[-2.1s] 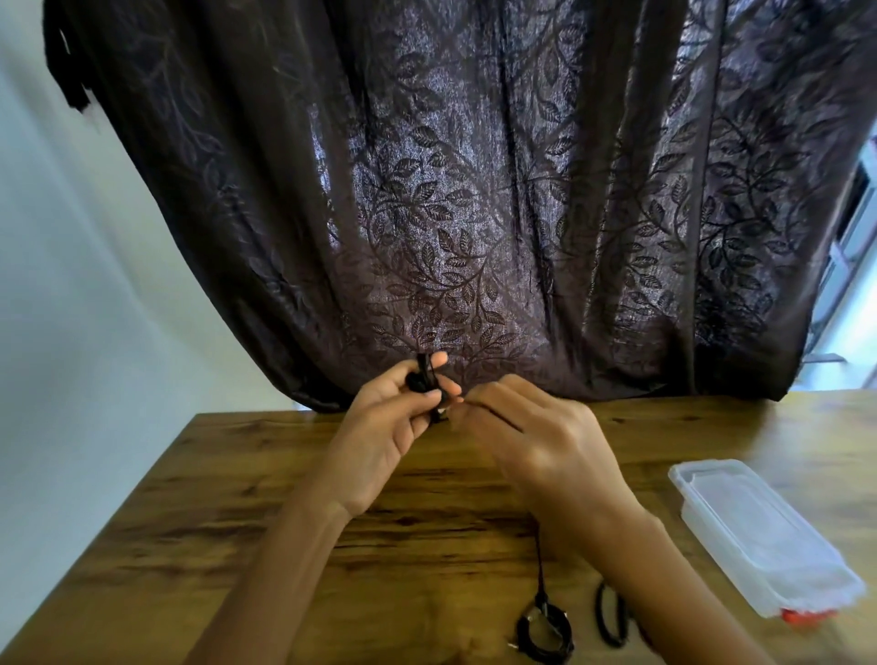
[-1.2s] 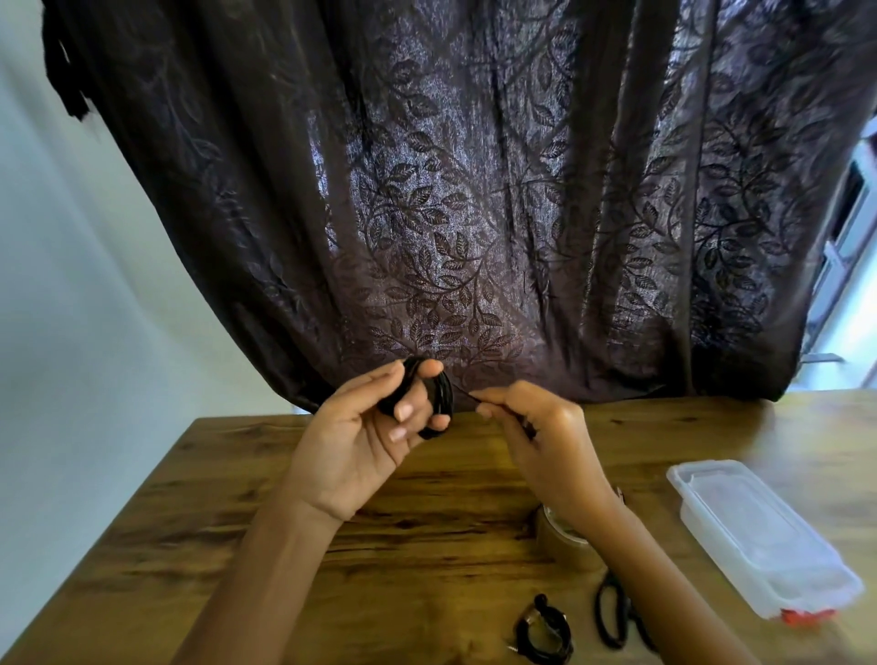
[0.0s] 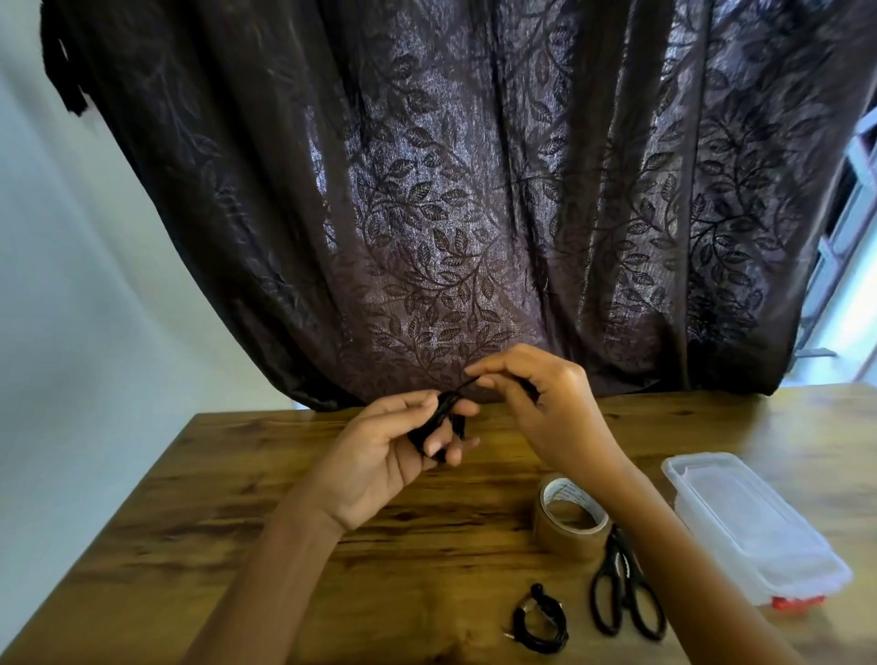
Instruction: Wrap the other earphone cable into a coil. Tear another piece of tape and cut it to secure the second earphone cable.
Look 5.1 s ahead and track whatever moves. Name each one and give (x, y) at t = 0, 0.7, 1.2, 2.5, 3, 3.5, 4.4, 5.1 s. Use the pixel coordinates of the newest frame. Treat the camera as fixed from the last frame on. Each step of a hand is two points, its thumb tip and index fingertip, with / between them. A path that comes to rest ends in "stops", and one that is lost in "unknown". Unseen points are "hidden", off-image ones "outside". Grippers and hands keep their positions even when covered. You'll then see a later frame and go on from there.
black earphone cable: (441, 422) (421, 388) (415, 434) (401, 591) (397, 596) (443, 621) stops
brown packing tape roll: (571, 517) (571, 517) (571, 517) (571, 517) (571, 517) (570, 510) (525, 509) (529, 506)
left hand: (441, 400)/(481, 412) (416, 369)/(442, 375) (421, 419)/(441, 425) (400, 593)/(395, 577) (393, 580)/(390, 573) (451, 527)/(456, 518) (531, 501)/(537, 486) (549, 503)/(562, 486)
right hand: (488, 371)/(466, 366) (452, 412)/(430, 423) (454, 452)/(443, 455) (437, 596)/(443, 594) (449, 585)/(445, 580) (551, 523)/(561, 502) (536, 542)/(541, 510) (564, 477)/(552, 480)

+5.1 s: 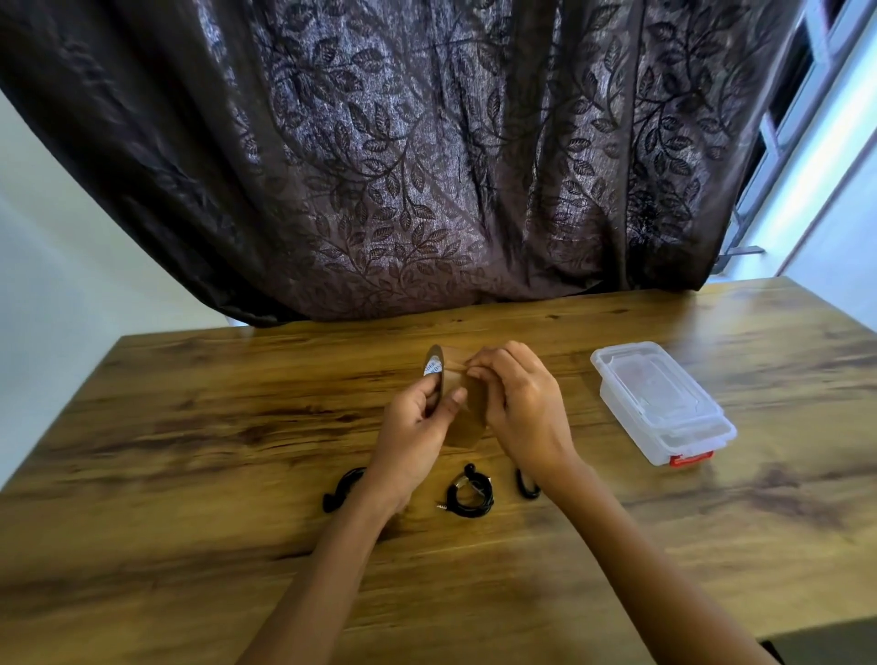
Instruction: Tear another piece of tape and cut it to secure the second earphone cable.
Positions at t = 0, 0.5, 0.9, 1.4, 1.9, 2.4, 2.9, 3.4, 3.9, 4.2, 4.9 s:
brown packing tape roll: (455, 394) (455, 391) (460, 415) (446, 429) (446, 425) (435, 422) (430, 427) (418, 420) (370, 398) (371, 404) (388, 415)
black scissors: (528, 481) (528, 481) (528, 481) (528, 481) (528, 481) (528, 481) (536, 433) (509, 419) (455, 402) (440, 393) (418, 378)
left hand: (467, 387)/(479, 370) (461, 392)/(468, 365) (454, 408)/(444, 376) (433, 363)/(443, 357) (432, 350)/(440, 350) (417, 340)/(425, 343) (411, 348)/(419, 351) (392, 343)/(398, 344) (349, 317)/(358, 320) (355, 325)/(364, 326) (376, 334)/(385, 337)
right hand: (482, 362)/(474, 367) (486, 335)/(479, 343) (462, 353)/(464, 359) (442, 360)/(447, 364) (440, 355)/(443, 361) (519, 348)/(503, 373) (535, 461)/(552, 457) (527, 444)/(524, 429) (510, 455)/(509, 413) (500, 448)/(499, 398) (486, 433)/(484, 375)

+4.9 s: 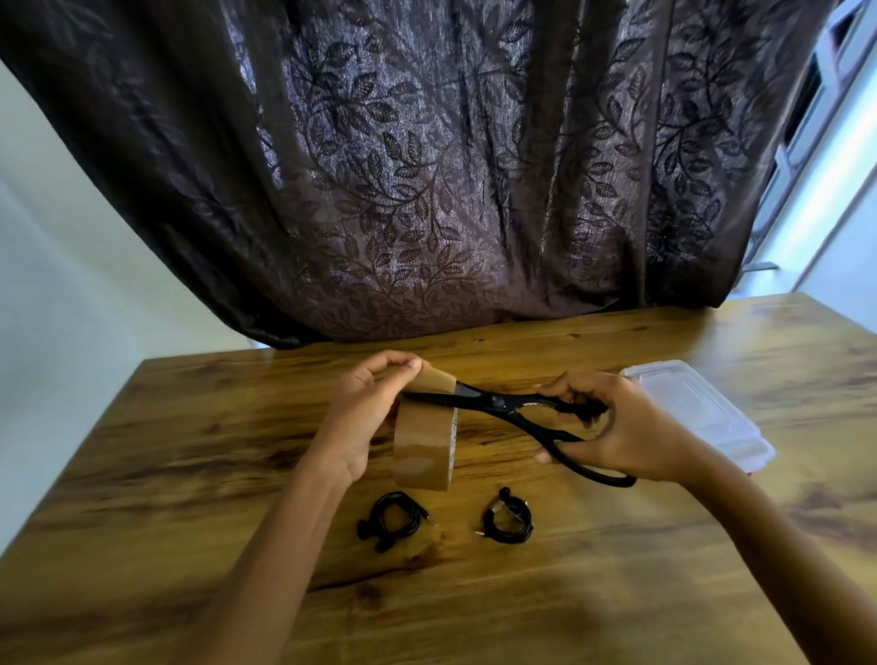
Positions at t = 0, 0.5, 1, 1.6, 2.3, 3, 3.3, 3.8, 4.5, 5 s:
black scissors: (518, 411) (518, 406) (521, 409) (523, 410) (514, 403) (507, 399) (506, 399) (519, 412) (588, 443) (592, 450)
left hand: (420, 359)/(429, 362) (417, 355)/(426, 355) (418, 358)/(428, 359) (422, 358)/(432, 358) (419, 352)/(428, 354) (420, 355)/(431, 354) (417, 353)/(427, 354) (402, 352)/(410, 354) (397, 354)/(405, 359) (411, 365)/(418, 370)
right hand: (537, 458)/(530, 398) (537, 452)/(528, 390) (544, 444)/(536, 394) (537, 456)/(535, 397) (529, 450)/(529, 397) (524, 447)/(519, 389) (529, 434)/(519, 385) (535, 467)/(531, 401) (587, 463)/(612, 461) (600, 474)/(611, 474)

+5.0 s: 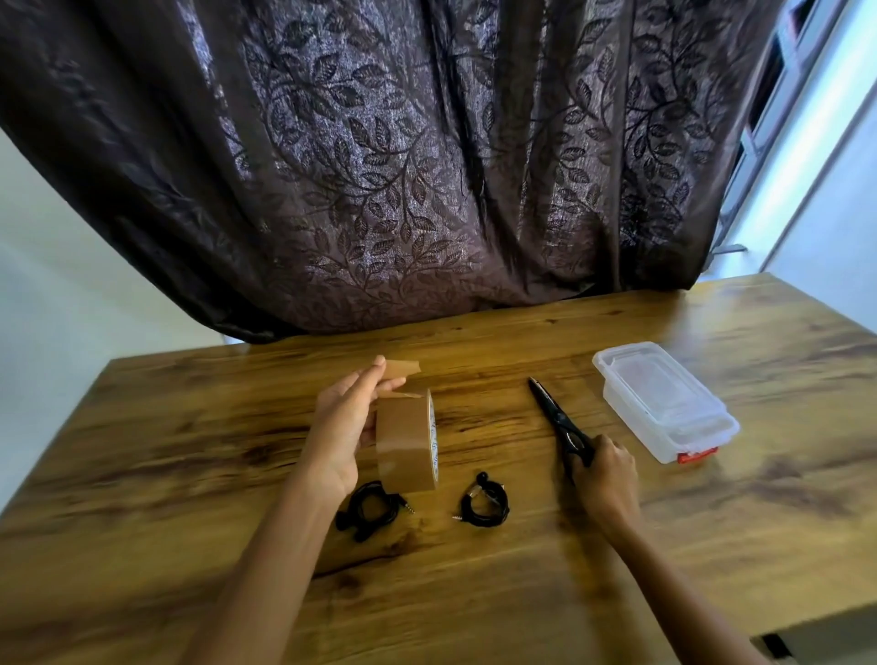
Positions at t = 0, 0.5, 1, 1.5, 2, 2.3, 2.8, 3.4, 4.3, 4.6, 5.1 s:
black earphone cable: (371, 509) (371, 509) (371, 509) (371, 509) (371, 509) (371, 509) (371, 509) (369, 508) (373, 492) (368, 477) (387, 405)
brown packing tape roll: (407, 440) (422, 438) (441, 435) (502, 413) (483, 419) stops
black scissors: (567, 432) (551, 440) stops
strip of brown tape: (401, 369) (418, 368) (427, 381) (406, 403) (391, 407) (374, 413) (377, 442) (395, 450) (407, 408) (409, 393) (429, 332)
left hand: (380, 354)/(390, 359) (399, 354)/(404, 358) (410, 369)/(421, 375) (386, 397)/(402, 395) (369, 401)/(388, 399) (363, 405)/(382, 405) (338, 430)/(367, 432) (362, 489)/(357, 485) (369, 465)/(370, 457) (368, 447)/(371, 435) (382, 376)/(384, 372)
right hand: (575, 455)/(586, 455) (486, 431)/(501, 404) (431, 462)/(453, 388) (474, 434)/(509, 378) (413, 399)/(413, 408) (379, 420)/(379, 417) (389, 438)/(386, 441) (403, 455)/(387, 477) (412, 421)/(385, 478) (416, 410)/(387, 451) (442, 347)/(402, 375)

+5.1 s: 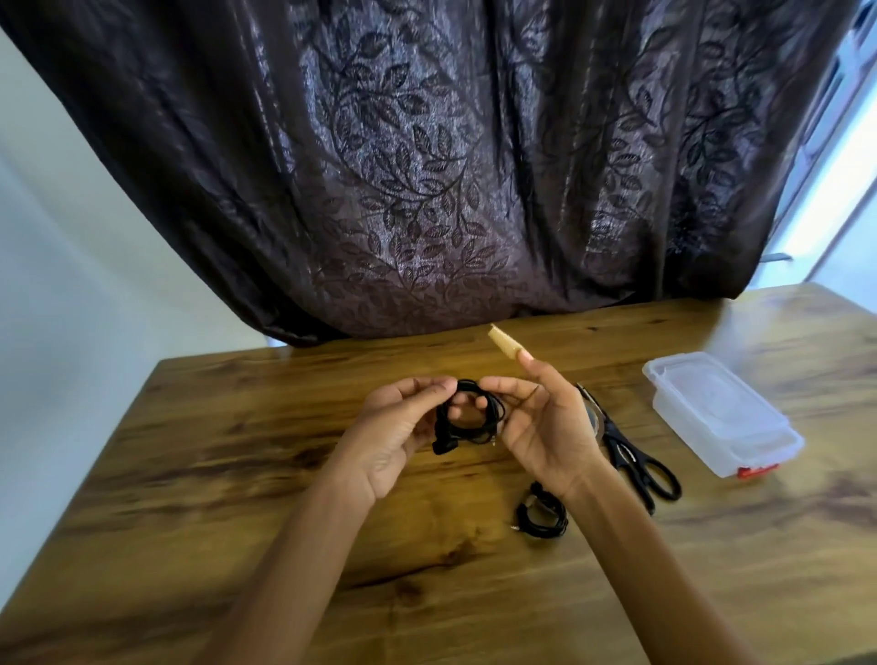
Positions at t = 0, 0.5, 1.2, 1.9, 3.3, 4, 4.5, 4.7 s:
black earphone cable: (469, 414) (462, 388) (471, 392) (488, 396) (493, 398) (502, 396) stops
strip of brown tape: (506, 341) (489, 342) (483, 364) (495, 368) (498, 372) (504, 371) (507, 368) (510, 364)
left hand: (458, 384)/(459, 380) (472, 356)/(474, 352) (477, 359)/(479, 351) (480, 365)/(481, 357) (484, 365)/(485, 363) (489, 361)/(491, 358) (494, 364)/(493, 360) (498, 364)/(498, 362)
right hand: (519, 356)/(478, 384) (498, 357)/(503, 359) (477, 387)/(482, 367) (505, 358)/(503, 355) (497, 373)/(483, 363) (486, 388)/(513, 361) (512, 376)/(515, 360) (514, 372)/(521, 359)

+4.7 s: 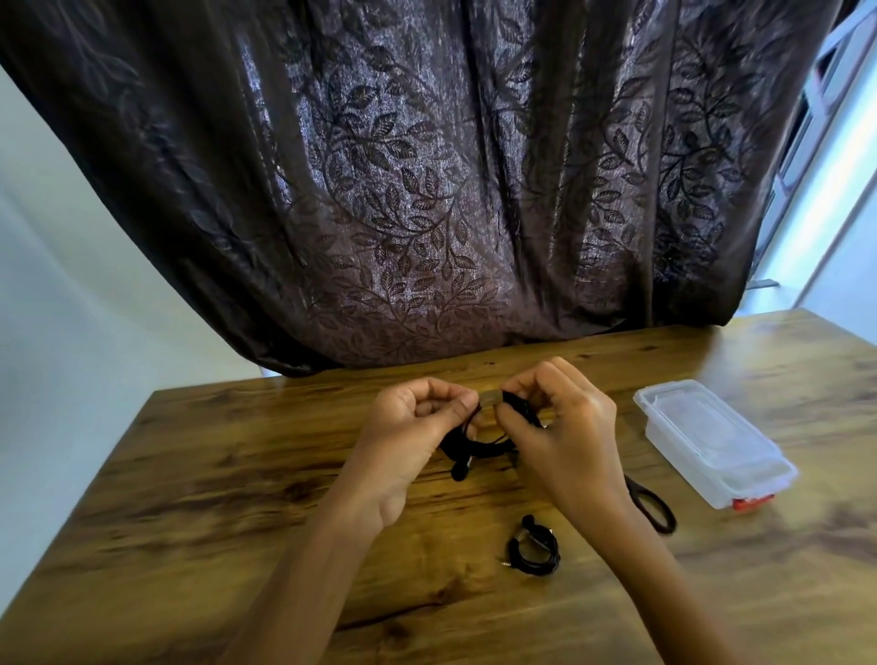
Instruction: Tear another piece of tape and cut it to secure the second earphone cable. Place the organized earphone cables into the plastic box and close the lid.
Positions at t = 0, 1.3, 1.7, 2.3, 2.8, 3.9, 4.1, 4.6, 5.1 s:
black earphone cable: (488, 429) (478, 434) (483, 440) (505, 508) (485, 510) (482, 516) (482, 516) (482, 516) hidden
strip of brown tape: (489, 399) (482, 406) (484, 412) (500, 484) (476, 493) (477, 496) (477, 496) (477, 496) hidden
clear plastic box with lid and red latch: (714, 444) (714, 444) (714, 444) (714, 444) (714, 444) (714, 444) (714, 444) (715, 431) (571, 403)
left hand: (479, 399)/(479, 396) (470, 403)/(452, 387) (475, 407)/(467, 392) (493, 488)/(488, 476) (469, 506)/(462, 498) (654, 444)/(653, 444) (688, 454)/(687, 463) (692, 444)/(708, 454) (541, 417)/(552, 435)
right hand: (496, 406)/(502, 393) (482, 417)/(486, 370) (490, 422)/(484, 391) (504, 486)/(517, 481) (501, 492)/(499, 489) (731, 429)/(723, 423) (765, 438)/(773, 429) (766, 430)/(758, 426) (612, 405)/(608, 401)

